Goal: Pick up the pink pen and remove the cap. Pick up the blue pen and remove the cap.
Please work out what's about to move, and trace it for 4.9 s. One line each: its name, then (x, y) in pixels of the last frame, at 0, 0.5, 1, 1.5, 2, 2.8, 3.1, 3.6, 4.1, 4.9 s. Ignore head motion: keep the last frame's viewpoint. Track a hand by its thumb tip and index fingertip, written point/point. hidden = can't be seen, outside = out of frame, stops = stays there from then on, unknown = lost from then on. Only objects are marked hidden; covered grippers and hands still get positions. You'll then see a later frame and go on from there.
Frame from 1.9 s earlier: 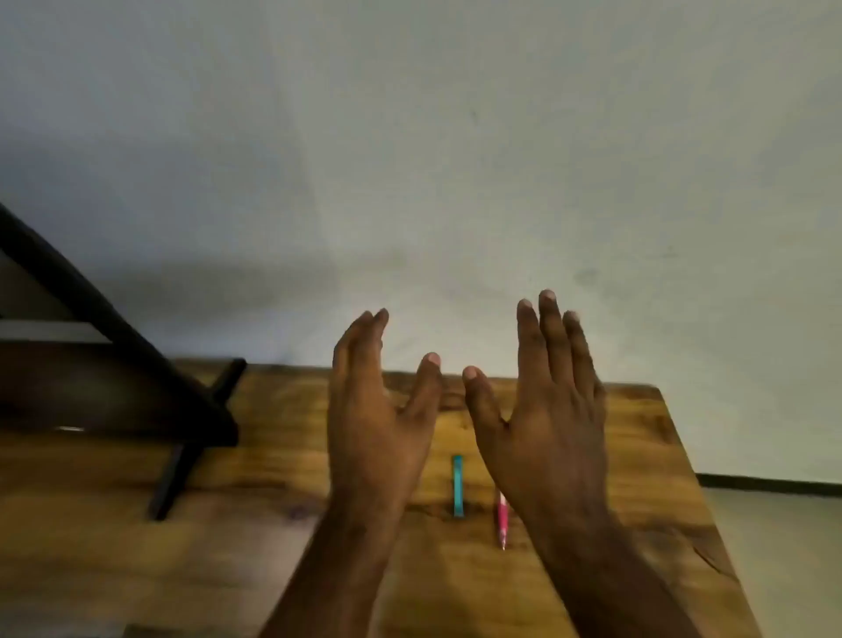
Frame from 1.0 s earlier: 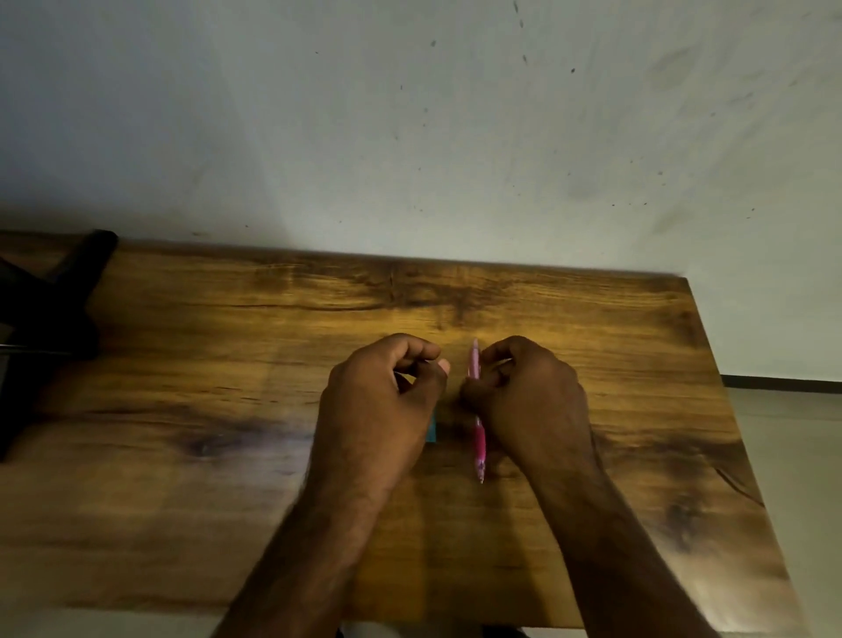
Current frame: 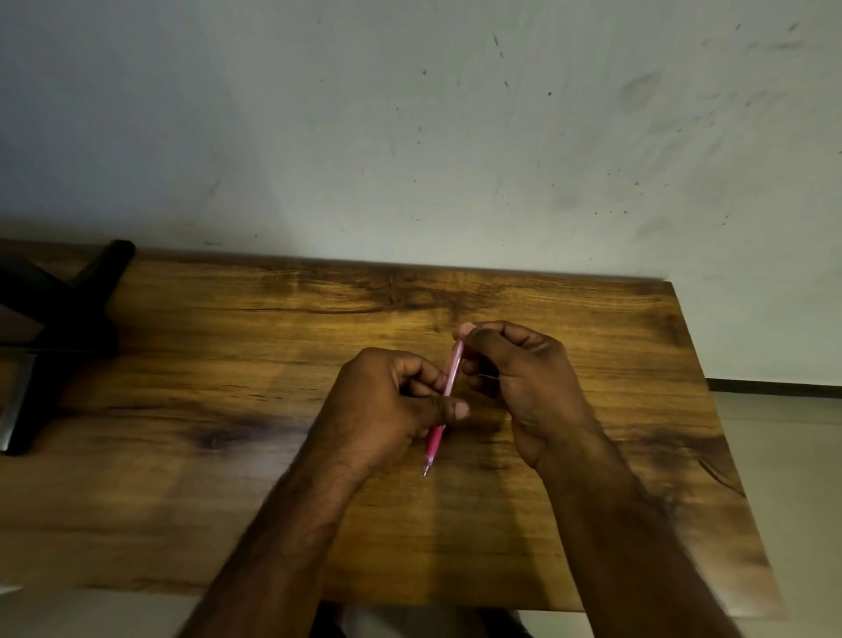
pink mechanical pencil: (445, 403) (443, 407) (441, 410) (443, 407) (445, 415) (441, 412) (442, 413) (441, 411) (441, 410) (465, 413)
small pink pencil cap: (463, 333) (474, 337) (484, 341) (495, 345) stops
tiny pencil eraser plug: hidden (458, 340) (457, 343) (461, 342) (486, 341) (519, 340) hidden hidden hidden (516, 342)
left hand: (462, 410)/(449, 394) (466, 413)/(446, 397) (464, 413)/(446, 396) (467, 413)/(451, 398) (471, 419)/(453, 403) (469, 418)/(448, 404) (469, 417)/(451, 402) (469, 417)/(448, 402) (469, 417)/(447, 404) (488, 419)/(469, 400)
right hand: (465, 330)/(457, 336) (471, 350)/(487, 368) (466, 351)/(490, 370) (495, 308)/(490, 336) (482, 319)/(481, 336) (535, 326)/(528, 323) (504, 333)/(507, 316) (501, 350)/(485, 339) (505, 353)/(494, 332) (460, 380)/(464, 391)

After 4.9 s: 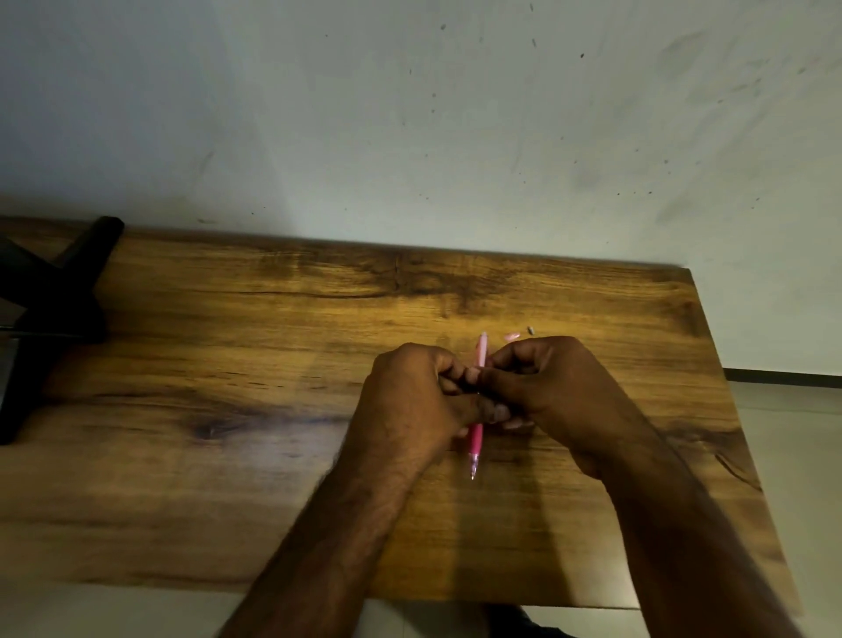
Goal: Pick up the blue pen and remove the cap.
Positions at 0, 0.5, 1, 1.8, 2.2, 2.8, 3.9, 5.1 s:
teal pencil lead case: (438, 356) (438, 356) (425, 371) (427, 364) (402, 356) (390, 356) (407, 326) (405, 364)
small teal case cap: (437, 354) (437, 354) (441, 347) (453, 346) hidden hidden (418, 389) (418, 389)
left hand: (501, 410)/(481, 391) (455, 381)/(421, 374) (447, 378)/(425, 370) (449, 364)/(444, 342) (426, 358)/(416, 337) (414, 353)/(407, 329) (408, 324)/(402, 259) (412, 357)/(413, 344)
right hand: (472, 370)/(476, 381) (466, 375)/(490, 381) (514, 294)/(511, 319) (463, 335)/(465, 327) (451, 347)/(454, 344) (421, 380)/(406, 361) (435, 347)/(427, 330) (486, 314)/(486, 306)

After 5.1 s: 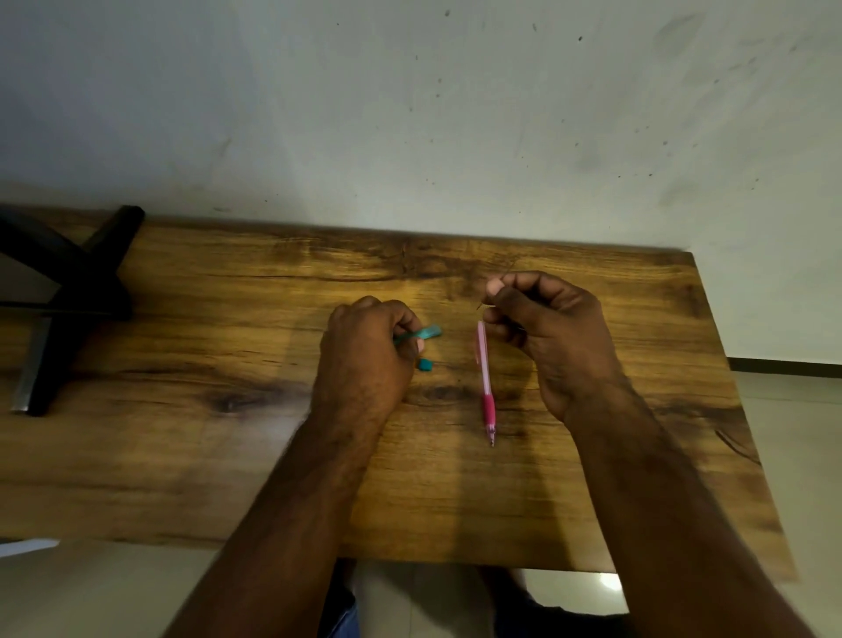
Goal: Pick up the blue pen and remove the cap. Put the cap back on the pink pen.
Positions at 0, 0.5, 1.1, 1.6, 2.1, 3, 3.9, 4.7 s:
pink mechanical pencil: (487, 383) (487, 383) (516, 390) (526, 367) (516, 312) (492, 296) (477, 286) (475, 282)
teal pencil lead case: (413, 338) (438, 337) (429, 331) stops
thin pencil lead: (484, 303) (522, 299) (546, 289) (553, 283) (545, 267) (524, 270) hidden hidden
left hand: (420, 336)/(420, 324) (435, 315)/(431, 313) (505, 372)/(470, 367) (506, 367)/(482, 371) (470, 331)/(472, 309) (465, 324)/(461, 301) (455, 314)/(450, 290) (457, 314)/(453, 290)
right hand: (491, 292)/(490, 285) (530, 290)/(522, 288) (544, 278)/(545, 289) (546, 275)/(547, 286) (549, 266)/(533, 271) (530, 264)/(523, 268) (519, 278)/(510, 266) (509, 280)/(516, 247)

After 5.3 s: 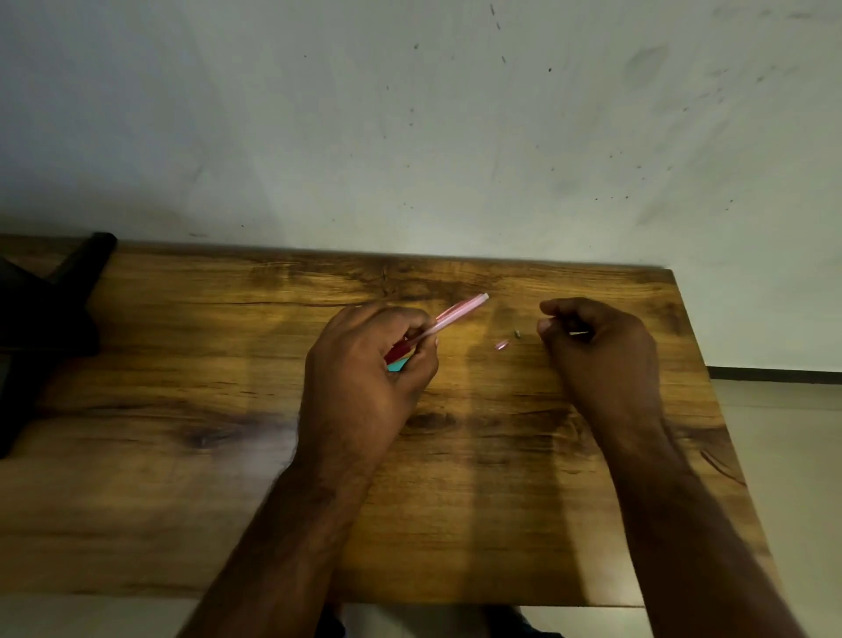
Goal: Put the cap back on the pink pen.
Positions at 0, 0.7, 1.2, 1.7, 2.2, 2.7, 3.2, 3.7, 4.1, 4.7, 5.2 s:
small pink pencil cap: (501, 345) (501, 345) (501, 345) (501, 345) (501, 345) (501, 345) (505, 331) (509, 317) (512, 305) (504, 305) (502, 305)
tiny pencil eraser plug: (517, 334) (516, 336) (503, 299) (505, 304) (502, 316) (491, 306) (499, 313) (499, 314) (499, 312) hidden hidden
left hand: (431, 341)/(426, 318) (436, 346)/(432, 324) (442, 347)/(439, 322) (438, 343)/(438, 323) (436, 340)/(438, 322) (429, 338)/(432, 321) (438, 342)/(441, 327) stops
right hand: (547, 315)/(544, 297) (529, 330)/(516, 326) (509, 309)/(506, 296) (506, 313)/(508, 300) (506, 320)/(503, 311) (533, 304)/(525, 291) (502, 344)/(495, 335) (508, 338)/(498, 326) (522, 301)/(527, 290) (510, 308)/(515, 294) (512, 310)/(521, 299)

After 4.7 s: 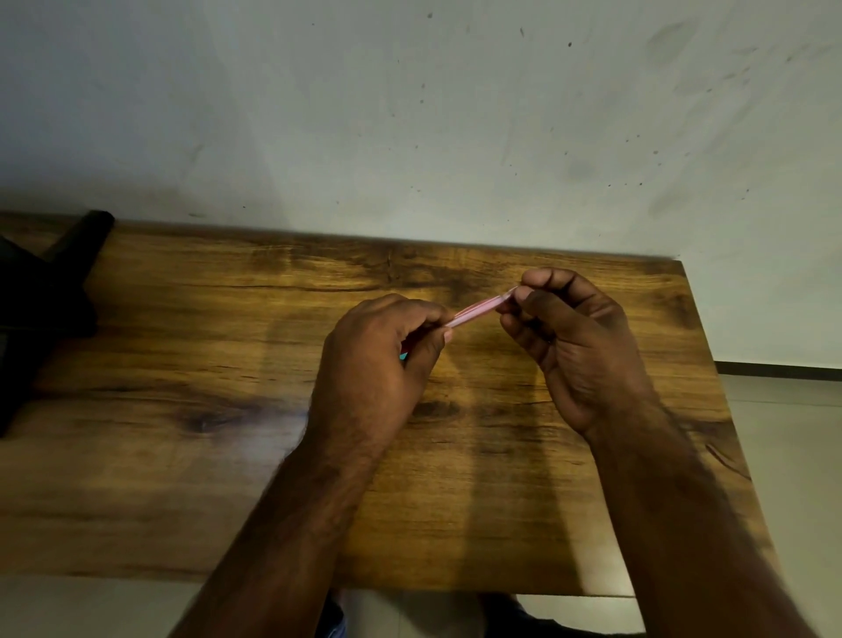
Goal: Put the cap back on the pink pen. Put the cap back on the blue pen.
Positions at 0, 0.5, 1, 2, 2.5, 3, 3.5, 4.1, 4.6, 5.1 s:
pink mechanical pencil: (450, 325) (450, 328) (457, 324) (484, 359) (488, 374) stops
teal pencil lead case: (404, 355) (404, 355) (404, 355) (404, 355) (404, 355) (404, 355) (405, 352) (424, 342) (416, 343) (400, 354)
small teal case cap: hidden hidden hidden (409, 380) hidden hidden hidden (455, 321) (450, 323) (424, 333)
small pink pencil cap: (514, 292) (513, 292) (509, 285) (480, 299) stops
left hand: (448, 328)/(448, 312) (450, 331)/(450, 314) (454, 329)/(457, 307) (385, 305)/(390, 303) (379, 306)/(383, 304) (385, 325)/(392, 322) (422, 351)/(410, 335) (436, 344)/(429, 325) (432, 343)/(425, 324) (415, 359)/(407, 348)
right hand: (520, 295)/(526, 281) (522, 297)/(531, 286) (498, 298)/(505, 272) (481, 344)/(488, 334) (405, 377)/(412, 360) (413, 385)/(411, 373) (461, 322)/(462, 309) (460, 318)/(466, 311) (456, 327)/(457, 317) (495, 322)/(498, 317)

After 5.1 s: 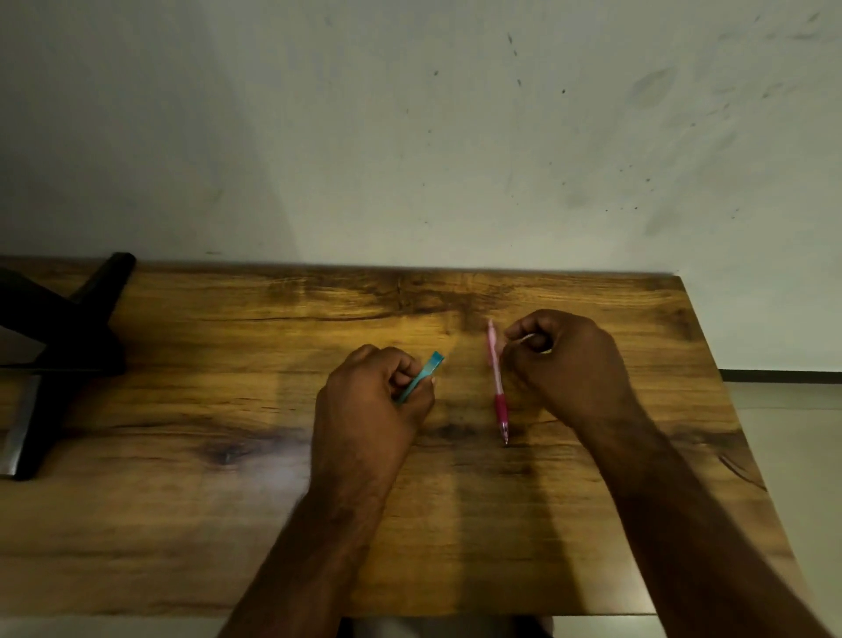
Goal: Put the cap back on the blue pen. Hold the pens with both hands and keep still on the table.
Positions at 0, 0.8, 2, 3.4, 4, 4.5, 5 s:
pink mechanical pencil: (499, 381) (503, 390) (519, 323) (584, 331) (558, 321) (551, 317) (549, 317)
teal pencil lead case: (418, 380) (433, 376) (455, 369) stops
small pink pencil cap: (491, 325) (500, 326) (554, 284) (647, 309) (610, 301) (604, 299) (602, 299)
left hand: (429, 383)/(421, 372) (444, 378)/(436, 372) (433, 286)/(452, 294) (333, 287)/(408, 291) (371, 268)/(435, 276) (363, 261)/(429, 274) (378, 262)/(440, 278)
right hand: (504, 343)/(507, 339) (488, 369)/(495, 355) (552, 285)/(519, 298) (652, 296)/(609, 316) (618, 293)/(583, 310) (610, 292)/(578, 310) (608, 293)/(575, 312)

